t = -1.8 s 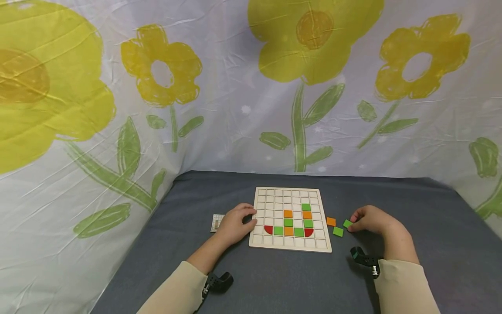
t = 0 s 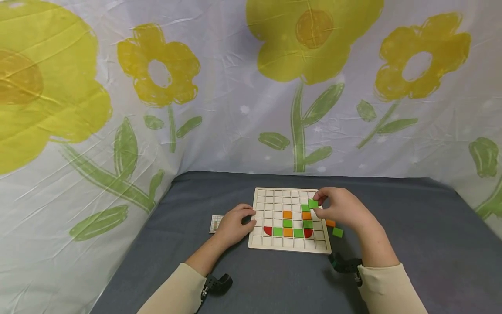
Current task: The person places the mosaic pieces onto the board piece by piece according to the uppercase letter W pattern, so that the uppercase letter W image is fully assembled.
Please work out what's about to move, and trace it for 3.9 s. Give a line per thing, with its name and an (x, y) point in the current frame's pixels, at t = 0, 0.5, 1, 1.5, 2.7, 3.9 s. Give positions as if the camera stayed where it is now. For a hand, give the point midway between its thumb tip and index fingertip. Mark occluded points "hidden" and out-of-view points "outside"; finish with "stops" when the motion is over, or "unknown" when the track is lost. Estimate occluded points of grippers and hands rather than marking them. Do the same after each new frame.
green square mosaic tile: (313, 204) (289, 208) (269, 216) (269, 221) stops
right hand: (307, 206) (285, 210) (264, 216) (262, 220) (261, 221) unknown

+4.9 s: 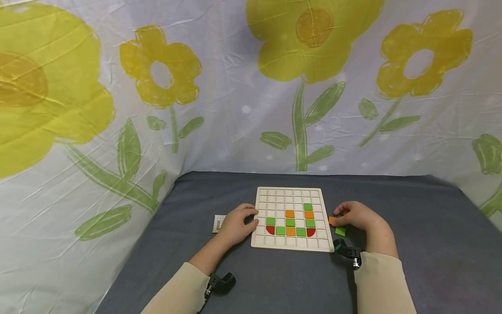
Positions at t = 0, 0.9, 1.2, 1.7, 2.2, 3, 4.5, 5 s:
orange square mosaic tile: (333, 221) (334, 210) (335, 205) (320, 192) (296, 194) (273, 213) stops
right hand: (325, 218) (330, 212) (331, 207) (316, 195) (293, 196) (271, 213) (267, 213) (267, 216)

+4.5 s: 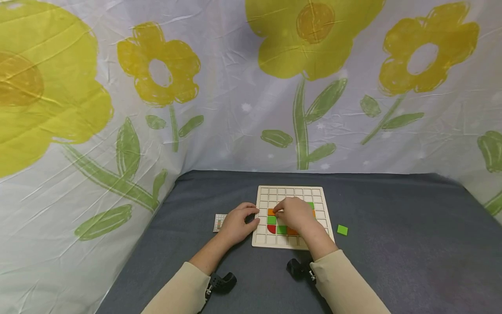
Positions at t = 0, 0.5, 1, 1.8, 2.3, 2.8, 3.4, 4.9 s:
green square mosaic tile: (343, 229) (343, 229) (343, 229) (343, 229) (342, 230) (340, 222) (336, 218) (312, 192)
right hand: (268, 212) (268, 215) (271, 209) (314, 203) (336, 226) (336, 222) (331, 217) (309, 195)

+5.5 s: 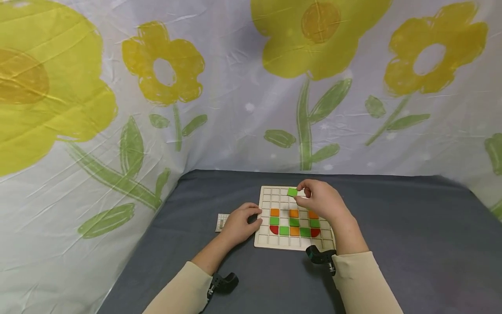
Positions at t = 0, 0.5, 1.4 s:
green square mosaic tile: (293, 192) (280, 201) hidden
right hand: (290, 196) (277, 202) unknown

